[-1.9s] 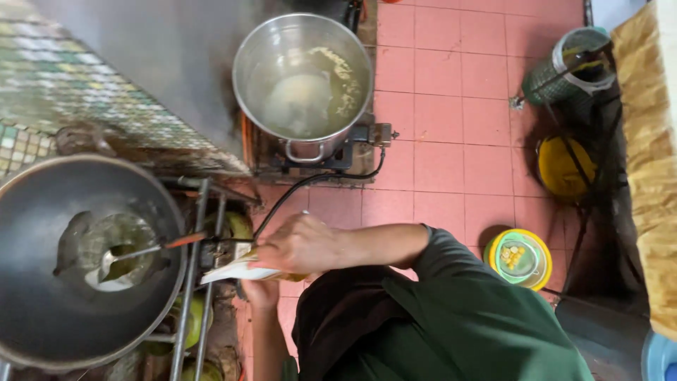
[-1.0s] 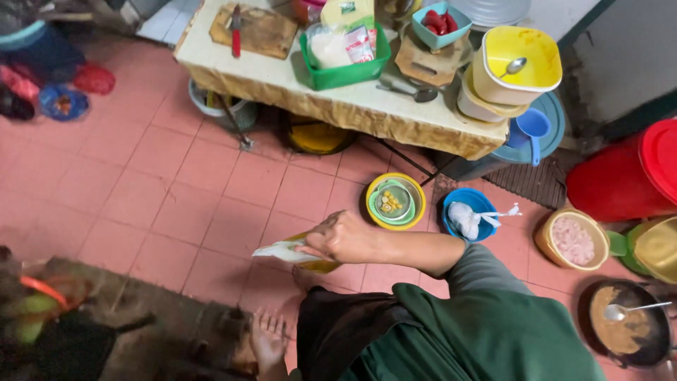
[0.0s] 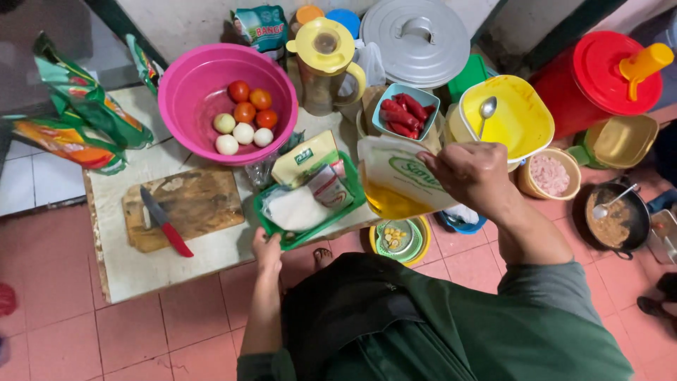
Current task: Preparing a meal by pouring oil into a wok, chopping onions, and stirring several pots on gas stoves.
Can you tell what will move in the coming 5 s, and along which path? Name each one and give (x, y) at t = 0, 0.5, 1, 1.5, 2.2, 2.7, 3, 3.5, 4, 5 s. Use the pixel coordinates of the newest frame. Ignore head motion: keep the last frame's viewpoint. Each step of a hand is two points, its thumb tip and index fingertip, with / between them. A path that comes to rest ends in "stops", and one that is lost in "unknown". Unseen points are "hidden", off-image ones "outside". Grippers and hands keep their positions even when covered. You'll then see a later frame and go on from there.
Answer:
Sania cooking oil pouch: (404, 178) (331, 100) (322, 100) (329, 105) stops
green plastic basket of seasoning packets: (310, 203) (284, 222) (296, 206) (312, 194) stops
red-handled knife: (165, 221) (165, 221) (165, 221) (165, 221) (198, 218) (208, 242) (226, 211) (198, 229) (224, 218) (215, 209)
worn wooden cutting board: (184, 208) (184, 208) (184, 208) (184, 208) (184, 208) (184, 208) (177, 199) (180, 224) (182, 214) (180, 213)
peeled white onion: (226, 145) (226, 145) (226, 145) (226, 145) (226, 145) (226, 145) (226, 145) (226, 145) (226, 145) (203, 113)
left hand: (278, 233)/(273, 229) (243, 257)/(239, 254) (258, 240)/(257, 234) (223, 234)/(220, 231) (149, 246)/(141, 225) (156, 246)/(145, 227) (146, 250)/(137, 226) (104, 224)/(110, 229) (125, 206)/(116, 194) (212, 131)/(212, 101)
right hand: (419, 159)/(454, 173) (339, 74)/(361, 90) (323, 80)/(339, 91) (283, 128)/(283, 111) (217, 239)/(216, 220) (216, 249)/(213, 234) (229, 239)/(234, 224) (205, 250)/(211, 239) (233, 234)/(240, 226) (220, 220)/(226, 217)

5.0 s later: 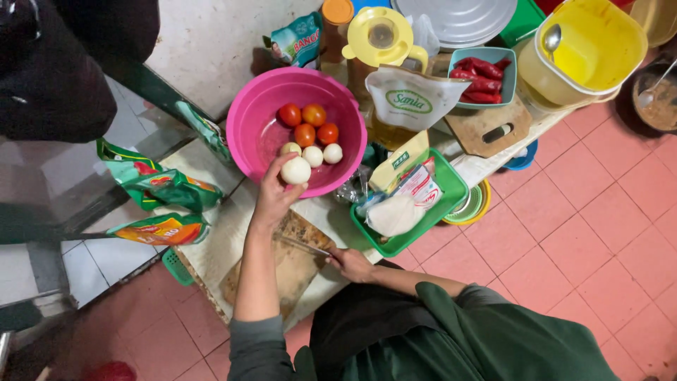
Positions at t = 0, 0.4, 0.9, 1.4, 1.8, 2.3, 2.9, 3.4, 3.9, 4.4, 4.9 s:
red-handled knife: (313, 248) (315, 252) (295, 273) (288, 267) (295, 271) (292, 276) (277, 266) (287, 271) (284, 271) (288, 273) (289, 273)
peeled white onion: (295, 170) (272, 262) (270, 266) (271, 266) (269, 269) (267, 271) (265, 271) (263, 268) (262, 270) (262, 269) (268, 274)
left hand: (308, 184)/(298, 155) (283, 264)/(267, 245) (282, 263)/(265, 255) (282, 265)/(265, 258) (280, 264)/(264, 259) (277, 266)/(262, 263) (276, 266)/(260, 264) (272, 264)/(258, 263) (272, 265)/(257, 263) (270, 267)/(257, 261) (272, 273)/(260, 262)
right hand: (327, 258)/(328, 252) (329, 268)/(324, 258) (320, 291)/(297, 268) (304, 283)/(285, 261) (322, 291)/(300, 268) (315, 290)/(292, 270) (302, 284)/(280, 264) (316, 291)/(292, 267) (310, 289)/(287, 266) stops

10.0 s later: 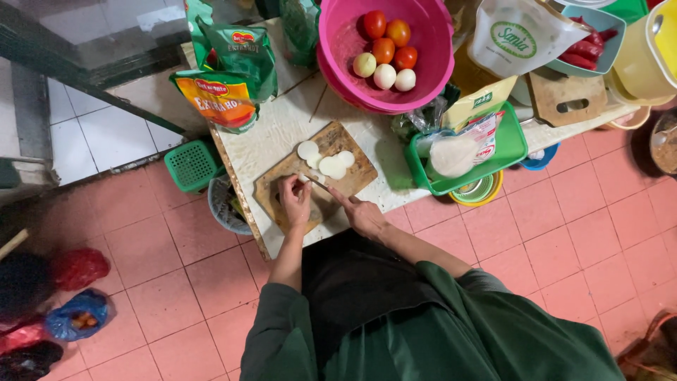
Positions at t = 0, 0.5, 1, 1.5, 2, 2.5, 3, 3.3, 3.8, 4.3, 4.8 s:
red-handled knife: (322, 185) (319, 186) (322, 194) (340, 181) (315, 198) (319, 206) (320, 211) (316, 213) (323, 207) (337, 180) (363, 174)
peeled white onion: (303, 180) (303, 182) (303, 184) (303, 181) (295, 191) (302, 193) (300, 196) (297, 196) (307, 198) (322, 181) (332, 169)
left hand: (311, 182)/(298, 176) (311, 183)/(298, 177) (311, 186)/(298, 178) (302, 187)/(295, 176) (269, 184)/(289, 181) (285, 184)/(302, 184) (281, 187)/(301, 193) (281, 189)/(297, 192) (291, 186)/(313, 189) (327, 192)/(317, 170) (320, 160)/(304, 146)
right hand: (350, 211)/(332, 185) (343, 207)/(325, 184) (343, 210)/(329, 185) (353, 205)/(346, 180) (341, 220)/(326, 197) (337, 230)/(320, 204) (337, 232)/(317, 207) (338, 228)/(314, 208) (336, 238)/(320, 204) (345, 194)/(340, 169) (367, 192)/(370, 166)

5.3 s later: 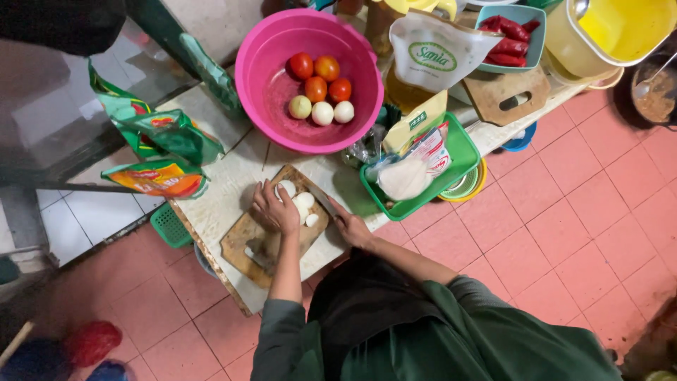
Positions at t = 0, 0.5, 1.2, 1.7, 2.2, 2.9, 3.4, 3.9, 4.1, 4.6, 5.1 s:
red-handled knife: (326, 205) (333, 213) (334, 215) (302, 237) (296, 242) (273, 230) (290, 240) (270, 234) (278, 237) stops
peeled yellowish onion: (300, 107) (300, 107) (306, 90) (257, 245) (270, 237) (268, 236) (264, 239) stops
left hand: (281, 185)/(269, 179) (342, 110)/(350, 99) (312, 96)/(300, 82) (270, 243)/(250, 234) (279, 234)/(263, 230) (276, 232)/(260, 231) (270, 233)/(257, 230) (271, 234)/(256, 233) (271, 233)/(257, 234) stops
right hand: (336, 220)/(332, 195) (347, 224)/(334, 201) (353, 235)/(340, 216) (321, 258)/(301, 233) (319, 275)/(304, 239) (300, 244)/(280, 225) (323, 267)/(301, 238) (302, 254)/(277, 230) (307, 252)/(283, 232) (321, 256)/(295, 237) (303, 253)/(282, 236)

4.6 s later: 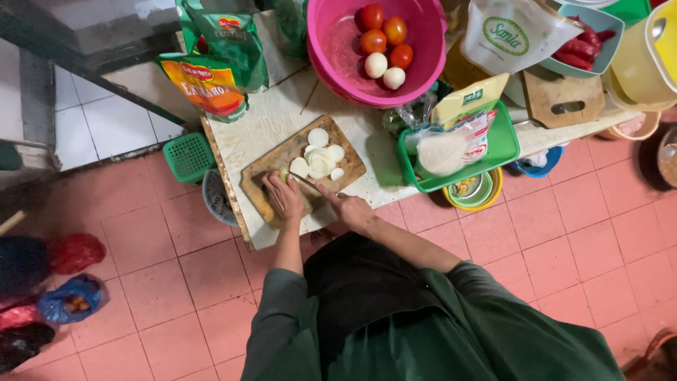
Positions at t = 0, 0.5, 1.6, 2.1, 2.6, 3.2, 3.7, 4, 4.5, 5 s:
peeled yellowish onion: (285, 176) (286, 178) (290, 183) (290, 182) (291, 185) (292, 187) (290, 189) stops
left hand: (291, 173)/(278, 172) (290, 176)/(277, 175) (298, 185)/(284, 178) (298, 184)/(285, 179) (297, 186)/(285, 180) (298, 187)/(288, 184) (297, 187)/(287, 184) (295, 188)/(286, 186) (294, 194)/(288, 187) (294, 191)/(279, 181)
right hand: (338, 207)/(319, 181) (321, 201)/(305, 178) (344, 215)/(321, 188) (336, 209)/(321, 183) (328, 206)/(316, 182) (334, 208)/(316, 183) (329, 204)/(309, 182) (342, 215)/(318, 191) (327, 209)/(310, 185) (338, 220)/(318, 191)

